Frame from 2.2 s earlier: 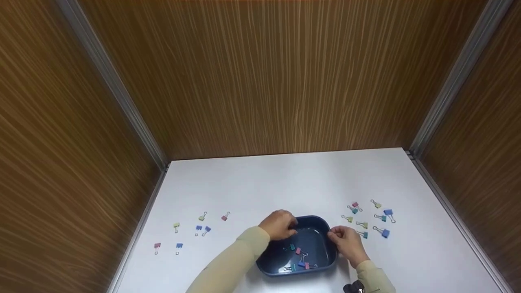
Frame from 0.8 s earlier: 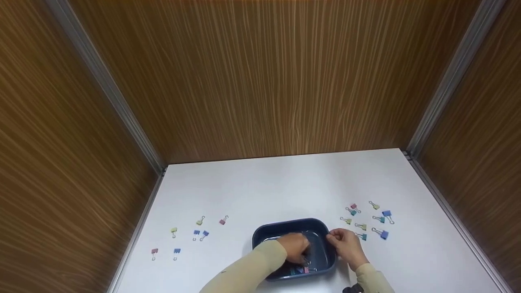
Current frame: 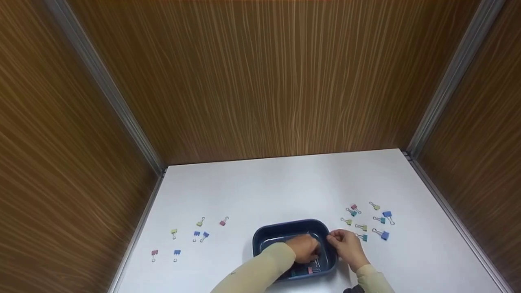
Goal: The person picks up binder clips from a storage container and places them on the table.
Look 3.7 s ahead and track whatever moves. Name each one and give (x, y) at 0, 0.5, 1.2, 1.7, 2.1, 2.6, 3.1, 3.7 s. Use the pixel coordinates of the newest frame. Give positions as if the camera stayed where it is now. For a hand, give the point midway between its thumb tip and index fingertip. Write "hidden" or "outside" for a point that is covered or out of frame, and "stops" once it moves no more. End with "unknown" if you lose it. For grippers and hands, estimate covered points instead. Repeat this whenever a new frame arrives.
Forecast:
pink binder clip: hidden (316, 258) (315, 249) (315, 242) (299, 223) (267, 212) (250, 221) hidden
left hand: (319, 254) (324, 257) (318, 252) (318, 241) (304, 222) (273, 212) (255, 220) (254, 213)

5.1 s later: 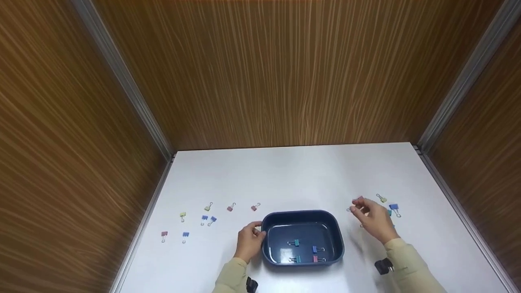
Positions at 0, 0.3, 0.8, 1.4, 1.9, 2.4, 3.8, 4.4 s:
teal binder clip: (296, 243) (296, 243) (296, 243) (296, 243) (296, 243) (293, 245) (292, 242) (318, 200)

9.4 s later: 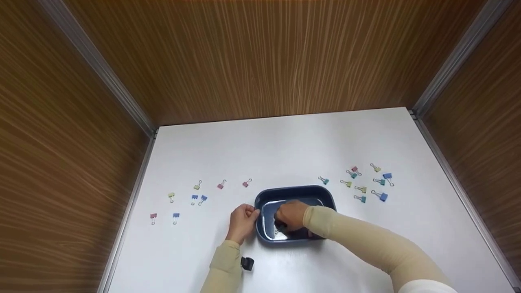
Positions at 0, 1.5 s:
teal binder clip: (280, 227) (335, 171)
right hand: (289, 224) (341, 172)

